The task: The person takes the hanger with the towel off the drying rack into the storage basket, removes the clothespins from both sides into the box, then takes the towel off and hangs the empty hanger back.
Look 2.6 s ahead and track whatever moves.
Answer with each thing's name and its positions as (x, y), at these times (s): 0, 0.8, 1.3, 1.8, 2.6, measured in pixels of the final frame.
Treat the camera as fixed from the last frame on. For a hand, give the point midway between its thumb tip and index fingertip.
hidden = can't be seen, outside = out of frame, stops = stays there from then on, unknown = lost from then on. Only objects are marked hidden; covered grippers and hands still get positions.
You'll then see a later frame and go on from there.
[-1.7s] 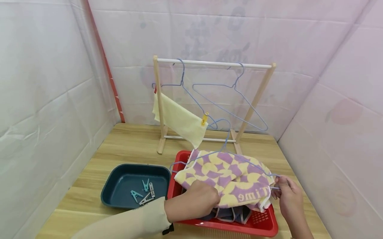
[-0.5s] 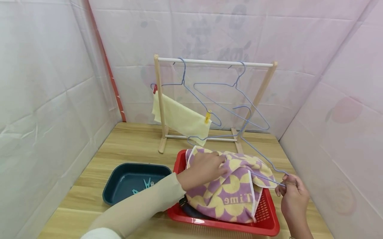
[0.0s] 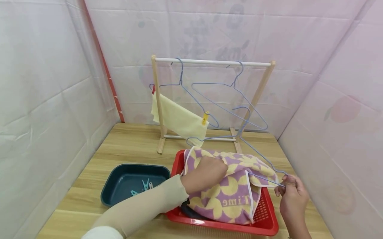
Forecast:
purple and yellow patterned towel: (230, 186) (223, 185) stops
blue wire hanger: (238, 137) (247, 125) (253, 125) (259, 124) (263, 120)
left hand: (225, 175) (212, 220) (217, 212) (204, 157) (168, 78)
right hand: (295, 179) (298, 173) (304, 175) (311, 177) (321, 178)

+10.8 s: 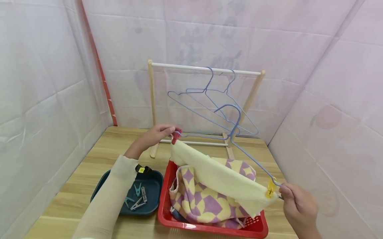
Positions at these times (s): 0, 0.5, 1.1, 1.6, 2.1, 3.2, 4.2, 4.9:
blue wire hanger: (230, 139) (226, 151) (223, 156) (220, 158) (216, 163) (212, 164) (212, 163) (211, 161)
pale yellow towel: (221, 178) (221, 186) (219, 189) (217, 190) (213, 191) (210, 192) (209, 193) (200, 187)
red clothespin: (176, 135) (173, 150) (170, 162) (167, 170) (165, 177) (134, 185) (135, 197) (135, 197)
yellow clothespin: (271, 189) (273, 196) (271, 198) (263, 196) (260, 199) (257, 201) (256, 202) (255, 199)
left hand: (184, 132) (182, 146) (182, 156) (178, 163) (176, 169) (139, 178) (153, 168) (247, 203)
right hand: (292, 193) (294, 202) (290, 201) (279, 195) (276, 197) (273, 198) (272, 198) (270, 196)

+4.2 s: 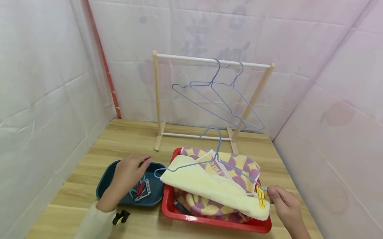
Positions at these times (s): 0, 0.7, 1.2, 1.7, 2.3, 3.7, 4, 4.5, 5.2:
pale yellow towel: (213, 188) (204, 182) (204, 181) (203, 181) (203, 182) (213, 189) stops
yellow clothespin: (261, 198) (259, 195) (258, 195) (257, 197) (252, 195) (180, 166) (156, 165) (134, 182) (133, 182)
left hand: (157, 162) (252, 198) (266, 192) (265, 195) (263, 195) (185, 165) (159, 165) (138, 182) (155, 177)
right hand: (277, 195) (275, 193) (273, 191) (270, 191) stops

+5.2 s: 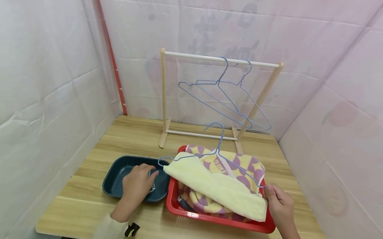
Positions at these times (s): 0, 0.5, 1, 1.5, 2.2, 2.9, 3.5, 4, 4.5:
blue wire hanger: (217, 152) (218, 151) (220, 150) (232, 139) (249, 120) (237, 112) (216, 98) (209, 82) (201, 83)
left hand: (160, 173) (208, 183) (213, 184) (207, 200) (206, 209) (204, 202) (195, 171) (194, 160) (197, 159)
right hand: (275, 193) (277, 192) (280, 192) (285, 184) (296, 176) (290, 161) (265, 137) (251, 117) (239, 111)

